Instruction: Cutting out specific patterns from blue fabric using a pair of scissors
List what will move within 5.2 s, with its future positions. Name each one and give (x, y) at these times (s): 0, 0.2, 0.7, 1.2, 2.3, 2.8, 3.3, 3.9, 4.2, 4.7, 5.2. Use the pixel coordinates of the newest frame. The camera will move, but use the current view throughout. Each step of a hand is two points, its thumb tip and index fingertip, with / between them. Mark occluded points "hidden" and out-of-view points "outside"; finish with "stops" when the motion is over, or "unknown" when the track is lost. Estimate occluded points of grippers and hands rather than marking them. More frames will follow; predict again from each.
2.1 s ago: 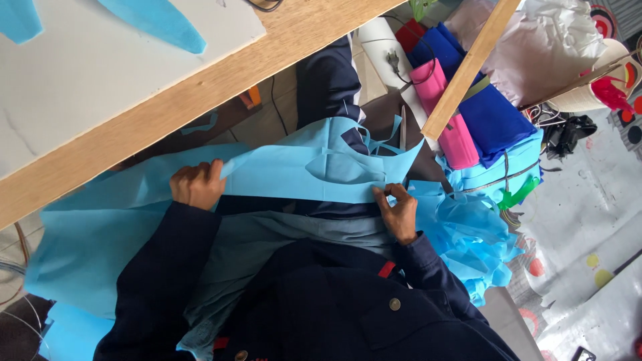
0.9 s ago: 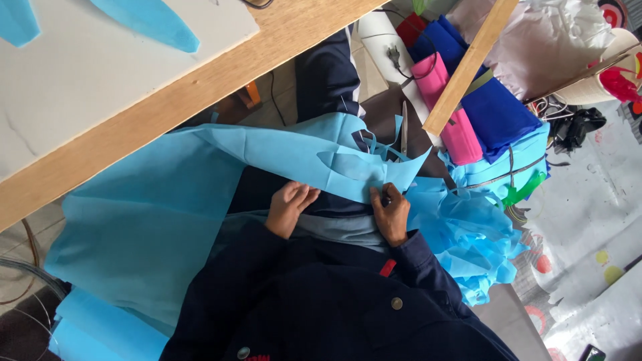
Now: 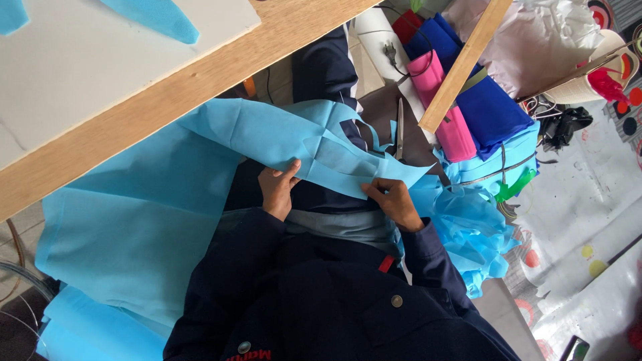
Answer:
left hand: (300, 162)/(292, 160) (301, 161)/(291, 160) (302, 160)/(290, 158) (304, 160)/(290, 155) (313, 172)/(310, 164) (313, 171)/(309, 162) (280, 155)/(275, 151) (287, 168)/(264, 162) (317, 174)/(318, 169) (318, 171)/(317, 165) (316, 168)/(312, 162)
right hand: (363, 184)/(373, 201) (361, 185)/(373, 200) (363, 190)/(369, 199) (363, 188)/(370, 198) (328, 184)/(319, 181) (352, 192)/(350, 193) (357, 197)/(357, 197) (354, 193)/(354, 196) (354, 195)/(352, 196) (336, 186)/(332, 188) (369, 194)/(366, 196)

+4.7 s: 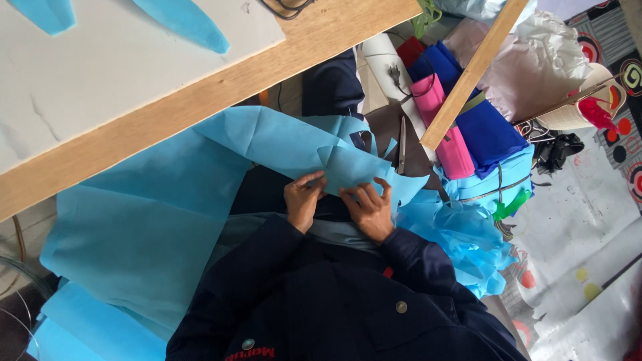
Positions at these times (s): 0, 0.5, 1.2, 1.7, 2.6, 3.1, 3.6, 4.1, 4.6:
left hand: (326, 180)/(324, 174) (325, 176)/(320, 171) (317, 174)/(313, 169) (315, 173)/(311, 167) (322, 177)/(310, 165) (327, 176)/(308, 159) (296, 160)/(292, 153) (300, 160)/(289, 150) (323, 168)/(321, 160)
right hand: (345, 192)/(341, 195) (376, 202)/(373, 204) (356, 184)/(351, 182) (360, 185)/(358, 186) (361, 188)/(364, 197) (340, 183)/(339, 188) (357, 189)/(357, 198) (354, 185)/(355, 192) (360, 189)/(361, 196)

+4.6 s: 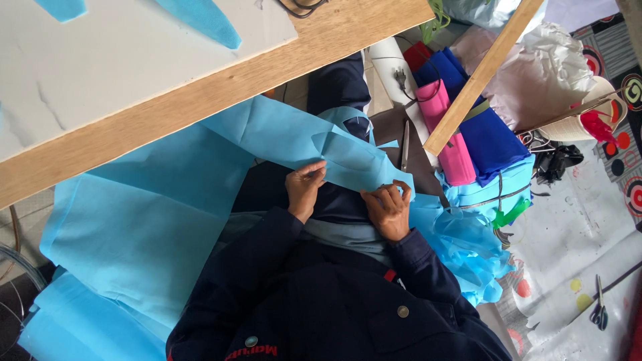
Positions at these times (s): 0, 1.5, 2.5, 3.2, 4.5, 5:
blue petal-shaped template: (200, 19) (329, 117) (348, 154) stops
left hand: (327, 169)/(325, 161) (322, 172)/(323, 167) (329, 166)/(323, 172) (325, 166)/(313, 163) (318, 169)/(304, 161) (316, 169)/(304, 159)
right hand: (364, 192)/(364, 199) (349, 141)/(359, 141) (359, 184)/(361, 186) (362, 188)/(370, 178) (359, 190)/(368, 182) (354, 187)/(342, 181)

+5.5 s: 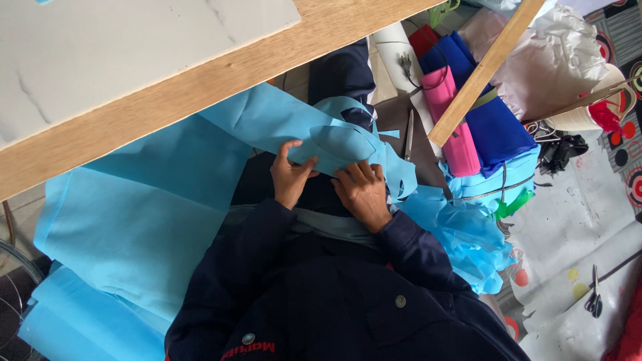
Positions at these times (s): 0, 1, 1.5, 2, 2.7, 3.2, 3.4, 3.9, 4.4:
large light blue fabric sheet: (246, 132) (241, 131) (241, 130) (242, 130) (245, 129) (246, 130) (245, 132) (235, 136) (231, 138)
blue petal-shaped template: (344, 142) (345, 151) (344, 150) (342, 148) (340, 144) (334, 150) (332, 151) (320, 154) (316, 153)
left hand: (315, 159)/(302, 144) (319, 172)/(315, 160) (316, 172)/(303, 152) (317, 173)/(310, 155) (320, 170)/(307, 152) (313, 169)/(292, 147) (310, 165)/(285, 142) (310, 168)/(278, 144) (308, 166)/(275, 143)
right hand: (332, 178)/(338, 176) (328, 179)/(328, 179) (326, 180)/(325, 181) (326, 178)/(327, 181) (330, 180)/(328, 179) (331, 182)/(326, 182) (328, 180)/(328, 182) (328, 180)/(326, 180) (326, 181)/(322, 180)

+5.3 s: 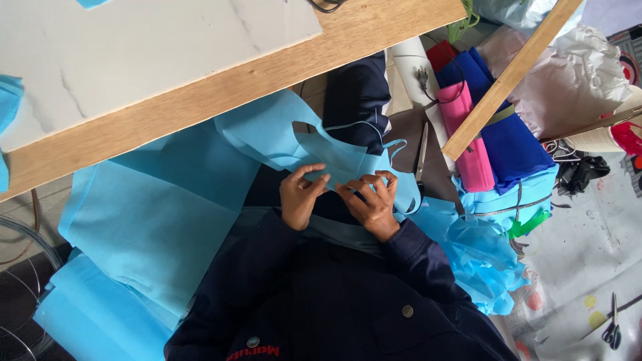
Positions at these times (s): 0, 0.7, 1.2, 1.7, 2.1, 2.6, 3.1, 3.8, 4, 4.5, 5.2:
blue petal-shaped template: (334, 158) (335, 157) (332, 156) (325, 124) (316, 135) (333, 128) (335, 133) (336, 135) (337, 135) (337, 135) (328, 132)
large black-handled scissors: (421, 152) (421, 152) (421, 152) (421, 152) (430, 174) (415, 219) (377, 194) (373, 192) (374, 192) (372, 194) (378, 196)
left hand: (326, 175)/(323, 165) (327, 177)/(317, 163) (329, 178)/(312, 164) (347, 131)/(323, 115) (334, 152)/(313, 137) (347, 140)/(324, 126) (351, 147)/(329, 133) (352, 150)/(330, 136) (353, 151)/(330, 136) (353, 151)/(330, 136) (337, 154)/(319, 131)
right hand: (341, 187)/(337, 187) (348, 185)/(339, 186) (344, 185)/(341, 188) (408, 191)/(416, 187) (418, 199)/(433, 187) (406, 257)/(389, 227) (360, 212)/(354, 197) (354, 209)/(354, 192) (353, 207)/(354, 191) (351, 210)/(355, 190) (377, 224)/(362, 205)

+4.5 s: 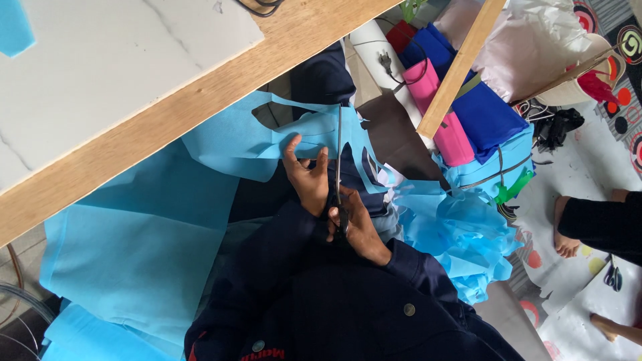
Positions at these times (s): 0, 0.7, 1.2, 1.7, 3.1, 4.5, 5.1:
large light blue fabric sheet: (221, 156) (220, 159) (216, 162) (218, 161) (218, 166) (212, 169) (211, 172)
blue petal-shaped template: (305, 135) (295, 134) (285, 136) (287, 136) (288, 151) (285, 151) (279, 155)
large black-handled scissors: (338, 194) (328, 201) (355, 221) (360, 225) (299, 215) (259, 242) (261, 248)
left hand: (324, 149)/(298, 137) (309, 154)/(286, 135) (295, 156)/(275, 132) (295, 159)/(277, 132) (300, 179)/(271, 137) (291, 173)/(271, 137) (280, 168)/(265, 168)
right hand: (330, 209)/(332, 187) (356, 219)/(341, 202) (414, 254)/(386, 233) (400, 244)/(378, 230) (346, 238)/(334, 212) (342, 249)/(330, 215) (338, 249)/(326, 219)

